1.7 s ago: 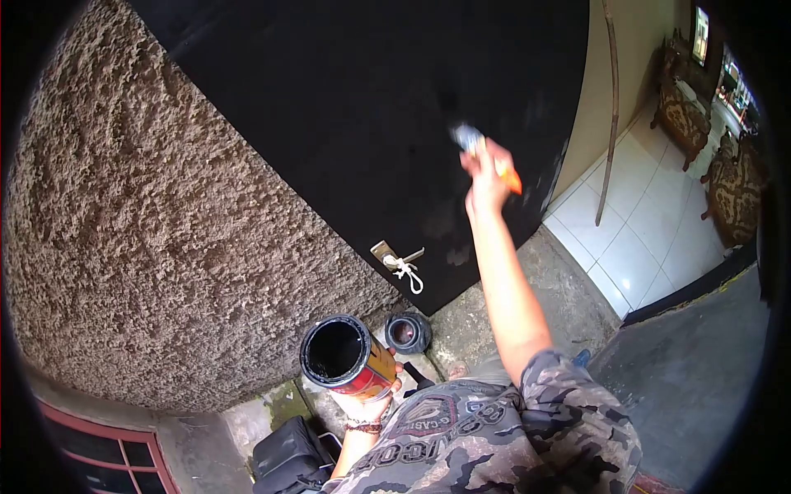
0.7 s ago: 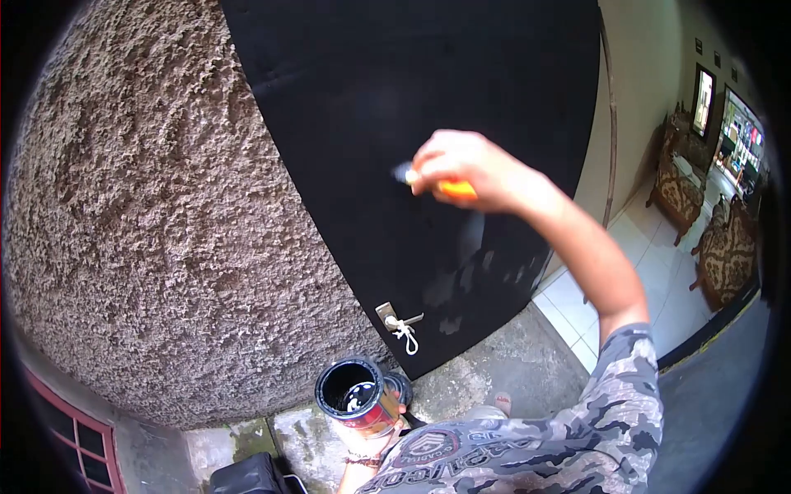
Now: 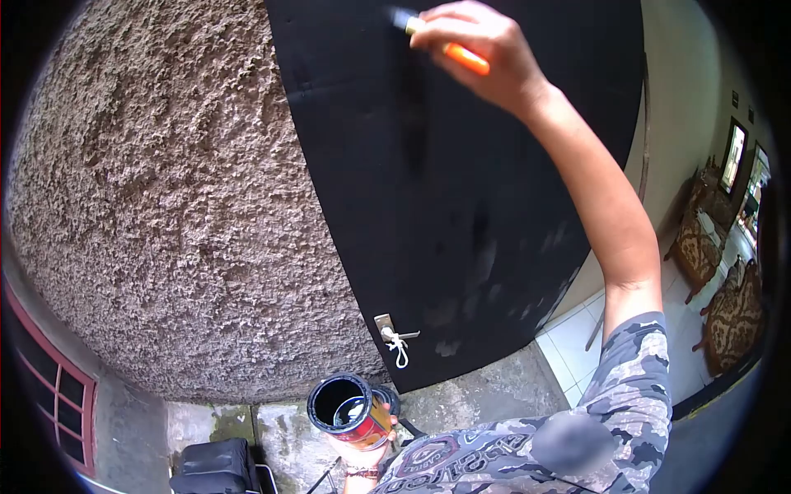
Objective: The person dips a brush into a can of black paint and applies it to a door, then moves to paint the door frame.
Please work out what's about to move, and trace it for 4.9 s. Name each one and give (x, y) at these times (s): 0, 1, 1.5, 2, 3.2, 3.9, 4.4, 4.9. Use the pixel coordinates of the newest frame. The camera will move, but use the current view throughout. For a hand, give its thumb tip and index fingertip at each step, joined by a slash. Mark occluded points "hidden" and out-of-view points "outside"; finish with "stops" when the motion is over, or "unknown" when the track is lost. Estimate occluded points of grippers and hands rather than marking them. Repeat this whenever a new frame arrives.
paintbrush with orange-tipped handle: (433, 37) (364, 52) (354, 58) (425, 320) (572, 330) (552, 222) (563, 176) (590, 133)
open can of black paint: (349, 411) (327, 411) (317, 411) (325, 416) (464, 406) (438, 399) (386, 380) (370, 387)
left hand: (317, 409)/(359, 393) (299, 414)/(342, 398) (288, 418)/(334, 399) (297, 422)/(339, 406) (452, 416)/(478, 390) (416, 405)/(453, 385) (364, 386)/(406, 369) (346, 389)/(387, 374)
right hand: (443, 63)/(426, 50) (373, 77)/(354, 76) (359, 81)/(345, 75) (431, 329)/(427, 324) (570, 327)/(570, 326) (547, 217)/(550, 218) (555, 171)/(556, 175) (584, 129)/(585, 132)

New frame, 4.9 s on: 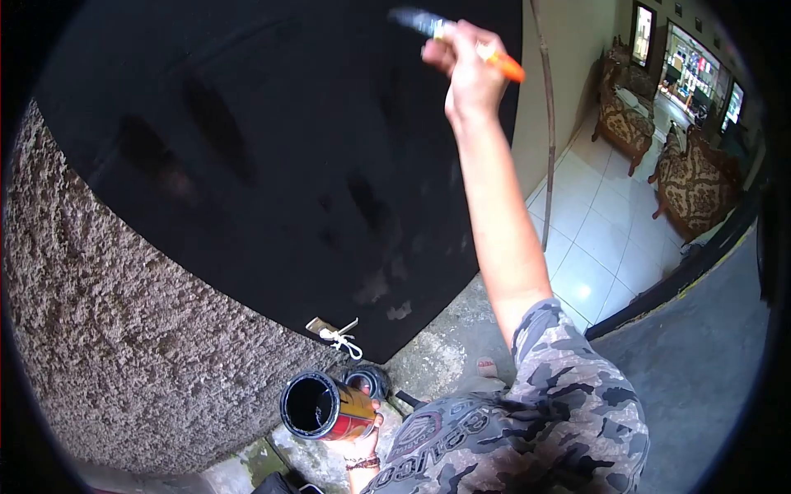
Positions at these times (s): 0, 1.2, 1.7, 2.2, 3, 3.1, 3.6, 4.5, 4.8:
paintbrush with orange-tipped handle: (457, 38) (603, 344) (703, 257) (714, 243) (660, 183) (655, 180) (649, 167) (654, 179) (648, 181)
open can of black paint: (325, 408) (465, 314) (583, 265) (647, 246) (630, 208) (627, 203) (614, 197) (610, 202) (600, 203)
left hand: (304, 419)/(335, 386) (444, 309)/(484, 304) (553, 245)/(585, 253) (623, 203)/(644, 215) (603, 174)/(624, 184) (598, 171)/(621, 181) (580, 167)/(603, 174) (573, 173)/(597, 186) (564, 175)/(590, 189)
right hand: (446, 36)/(450, 39) (602, 340)/(603, 338) (700, 262)/(705, 257) (716, 259)/(723, 247) (663, 192)/(668, 181) (659, 188)/(661, 178) (651, 174)/(654, 166) (656, 187)/(654, 177) (649, 188)/(648, 178)

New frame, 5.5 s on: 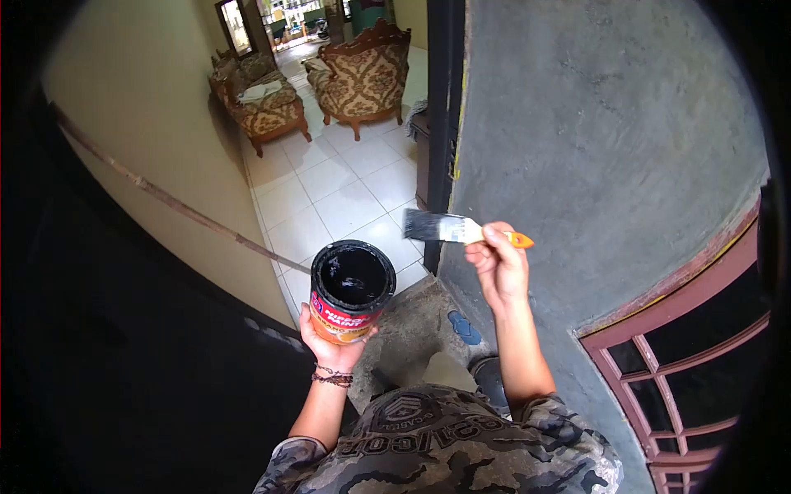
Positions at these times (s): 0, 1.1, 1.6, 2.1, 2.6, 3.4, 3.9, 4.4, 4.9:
paintbrush with orange-tipped handle: (467, 231) (481, 29) outside outside (484, 18) (475, 72) (474, 58) (473, 72) (471, 86)
open can of black paint: (350, 289) (377, 219) (389, 197) (387, 210) (384, 205) (383, 210) (387, 217) (389, 217) (387, 225)
left hand: (300, 303)/(341, 282) (345, 219)/(384, 207) (368, 195)/(382, 191) (362, 219)/(388, 214) (355, 203)/(383, 193) (353, 205)/(387, 202) (354, 210)/(391, 207) (356, 207)/(394, 206) (353, 214)/(389, 215)
right hand: (489, 229)/(486, 223) (481, 38)/(485, 33) outside (491, 2)/outside (483, 32)/(486, 24) (476, 79)/(477, 74) (478, 68)/(478, 63) (474, 79)/(475, 73) (474, 98)/(474, 92)

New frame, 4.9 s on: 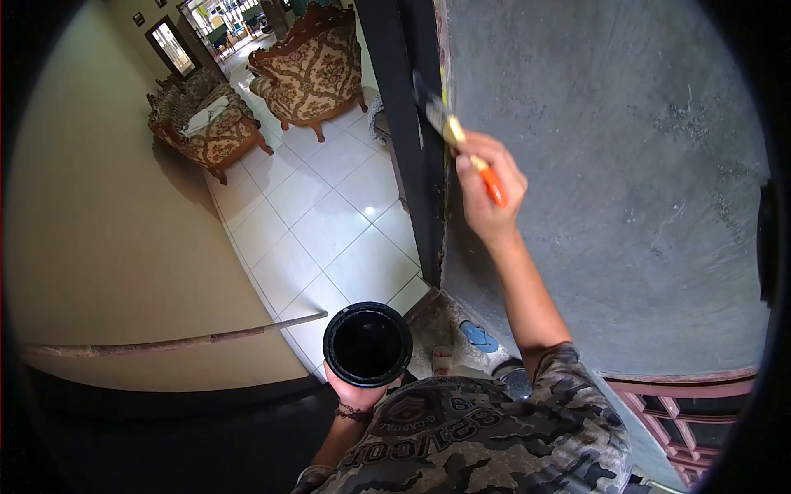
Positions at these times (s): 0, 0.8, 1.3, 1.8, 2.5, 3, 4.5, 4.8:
paintbrush with orange-tipped handle: (456, 135) (458, 165) (456, 140) (452, 128) (454, 220) (452, 224) (464, 287) (457, 315)
open can of black paint: (367, 345) (367, 347) (364, 347) (363, 352) (366, 354) (364, 351) (343, 344) (367, 359)
left hand: (320, 346)/(366, 323) (334, 348)/(366, 326) (321, 350)/(370, 328) (322, 354)/(367, 330) (328, 354)/(378, 332) (327, 354)/(375, 331) (323, 342)/(367, 325) (319, 373)/(351, 349)
right hand: (465, 159)/(465, 149) (463, 184)/(464, 173) (461, 155)/(460, 145) (456, 146)/(458, 139) (452, 228)/(455, 221) (452, 237)/(451, 228) (470, 290)/(467, 281) (475, 311)/(468, 313)

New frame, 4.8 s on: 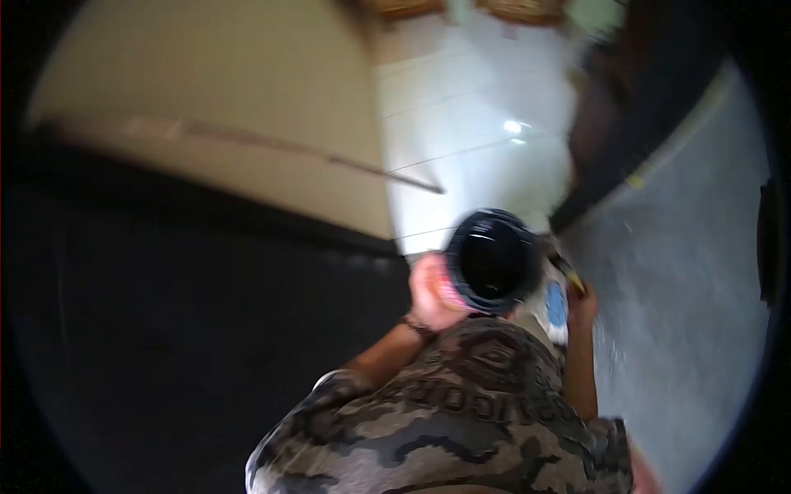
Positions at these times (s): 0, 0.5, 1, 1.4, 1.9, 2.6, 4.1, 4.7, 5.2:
paintbrush with orange-tipped handle: (569, 272) (562, 231) (537, 290) (538, 318) (514, 322) (347, 230) (331, 236) (328, 235) (336, 238)
open can of black paint: (487, 262) (452, 275) (429, 333) (413, 374) (391, 387) (385, 375) (407, 365) (406, 354) (400, 349)
left hand: (427, 248)/(475, 241) (397, 283)/(427, 258) (378, 340)/(407, 319) (367, 374)/(393, 353) (358, 376)/(389, 360) (369, 365)/(374, 343) (395, 353)/(407, 336) (393, 347)/(409, 328) (386, 341)/(396, 325)
right hand: (586, 280)/(579, 277) (581, 230)/(570, 230) (559, 283)/(551, 284) (554, 315)/(550, 311) (529, 323)/(527, 316) (357, 239)/(353, 236) (336, 242)/(332, 239) (335, 242)/(331, 238) (341, 245)/(336, 241)

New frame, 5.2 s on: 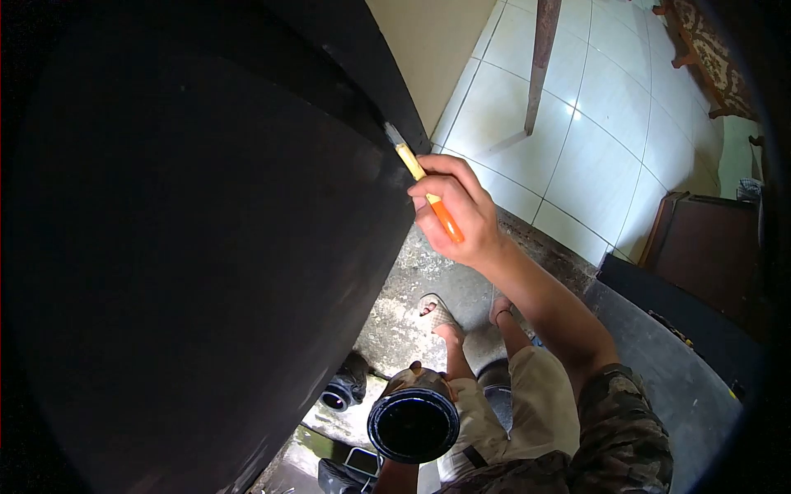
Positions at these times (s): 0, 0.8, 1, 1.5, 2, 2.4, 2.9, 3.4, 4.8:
paintbrush with orange-tipped handle: (417, 172) (412, 172) (414, 174) (468, 197) (485, 232) (424, 163) (536, 221) (609, 383) (672, 387)
open can of black paint: (413, 417) (409, 415) (409, 418) (409, 419) (421, 415) (418, 416) (419, 448) outside hidden
left hand: (390, 385)/(415, 364) (390, 380)/(433, 373) (390, 383)/(429, 377) (405, 381)/(444, 382) (418, 371)/(455, 380) (407, 377)/(445, 379) (391, 425)/(425, 404) outside unknown
right hand: (419, 196)/(419, 184) (414, 202)/(416, 192) (414, 198)/(414, 186) (470, 216)/(470, 207) (485, 245)/(485, 236) (422, 174)/(421, 164) (546, 243)/(544, 230) (622, 394)/(618, 374) (680, 393)/(684, 372)

